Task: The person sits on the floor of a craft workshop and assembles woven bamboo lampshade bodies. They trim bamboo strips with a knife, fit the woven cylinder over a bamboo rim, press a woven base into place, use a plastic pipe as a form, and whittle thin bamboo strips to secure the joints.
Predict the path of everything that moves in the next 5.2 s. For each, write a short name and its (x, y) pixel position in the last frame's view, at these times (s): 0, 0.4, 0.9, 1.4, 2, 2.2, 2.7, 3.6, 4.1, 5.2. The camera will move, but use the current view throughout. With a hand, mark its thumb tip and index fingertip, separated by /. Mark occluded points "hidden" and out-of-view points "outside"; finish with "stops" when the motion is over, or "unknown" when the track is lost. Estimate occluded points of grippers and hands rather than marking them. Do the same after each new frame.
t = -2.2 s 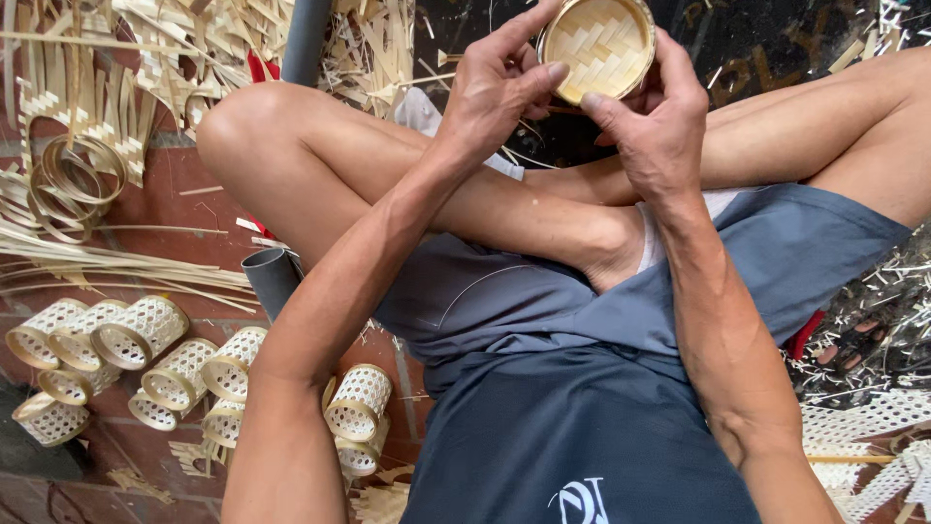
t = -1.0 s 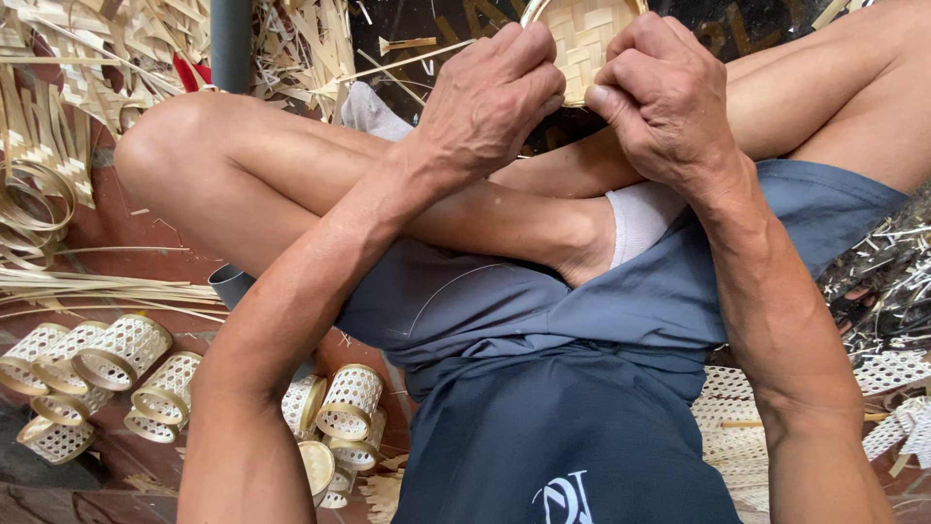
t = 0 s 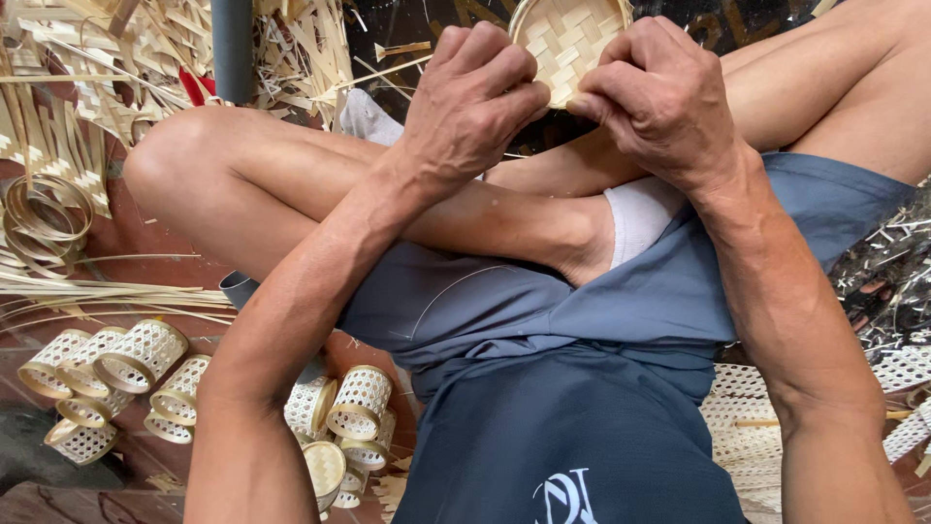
left hand: (532, 113)/(534, 99) (538, 106)/(529, 102) (545, 112)/(545, 94) (541, 97)/(538, 88) (528, 101)/(543, 83) (554, 103)/(566, 73) (576, 112)/(587, 93) (577, 111)/(567, 108) (567, 96)/(564, 94) (568, 98)/(575, 84)
right hand: (580, 104)/(599, 94) (575, 99)/(607, 97) (570, 70)/(598, 76) (578, 67)/(597, 72) (589, 69)/(603, 72) (602, 76)/(606, 74) (608, 100)/(612, 86) (596, 91)/(628, 75) (593, 73)/(609, 69) (628, 49)/(613, 32)

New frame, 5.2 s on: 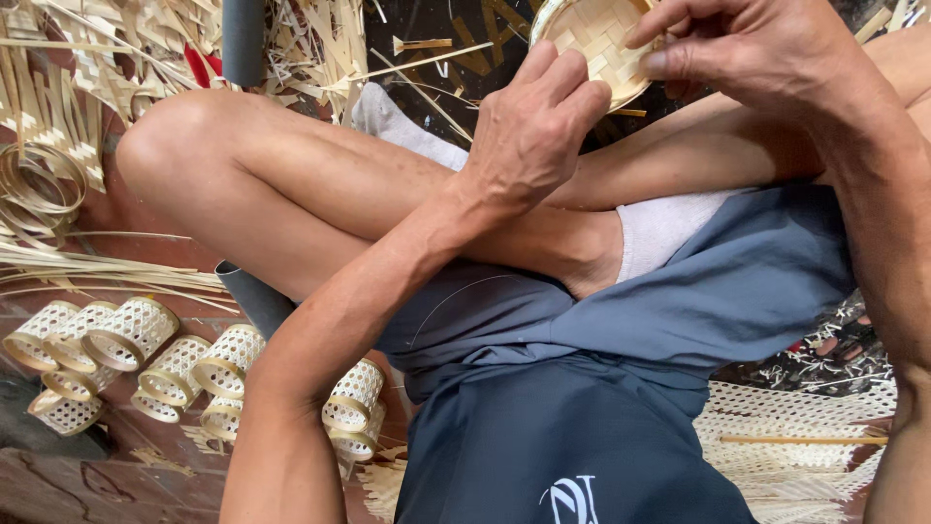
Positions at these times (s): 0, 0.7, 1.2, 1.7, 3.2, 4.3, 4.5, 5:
woven bamboo cylinder with base: (592, 49) (578, 54) (575, 62) (583, 54) (607, 5) (597, 55) (596, 50) (610, 51)
left hand: (587, 107)/(595, 95) (562, 127)/(576, 113) (555, 116)/(574, 108) (560, 133)/(591, 105) (518, 66)/outside (561, 18)/outside (570, 9)/outside outside
right hand: (652, 61)/(638, 41) (631, 67)/(613, 50) (612, 53)/(598, 54) (626, 49)/(611, 31) (668, 20)/outside outside outside outside

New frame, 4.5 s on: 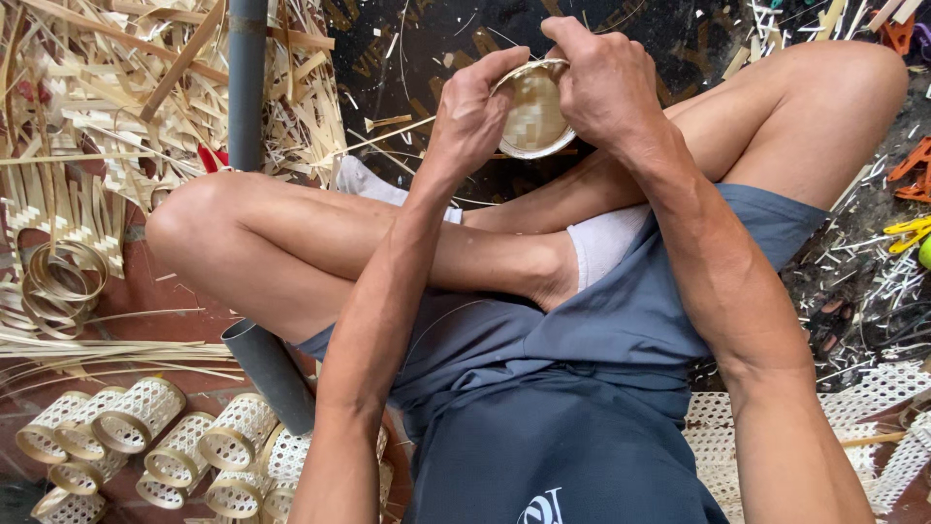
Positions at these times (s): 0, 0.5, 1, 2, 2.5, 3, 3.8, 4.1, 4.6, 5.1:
woven bamboo cylinder with base: (534, 109) (544, 108) (536, 100) (515, 113) (517, 105) (540, 92) (534, 107) (513, 105) (510, 98) (553, 84)
knife with red handle: outside outside outside outside outside outside (593, 108) (553, 78) (584, 62) (609, 73)
left hand: (507, 81)/(525, 37) (538, 57)/(533, 50) (510, 67)/(497, 51) (480, 100)/(476, 98) (473, 102)/(472, 98) (502, 113)/(501, 116) (494, 134)/(493, 131) (472, 131)/(471, 130) (471, 120)/(468, 113) (519, 107)/(515, 102)
right hand: (563, 57)/(542, 16) (553, 64)/(534, 39) (558, 57)/(559, 45) (490, 49)/(506, 22) unknown

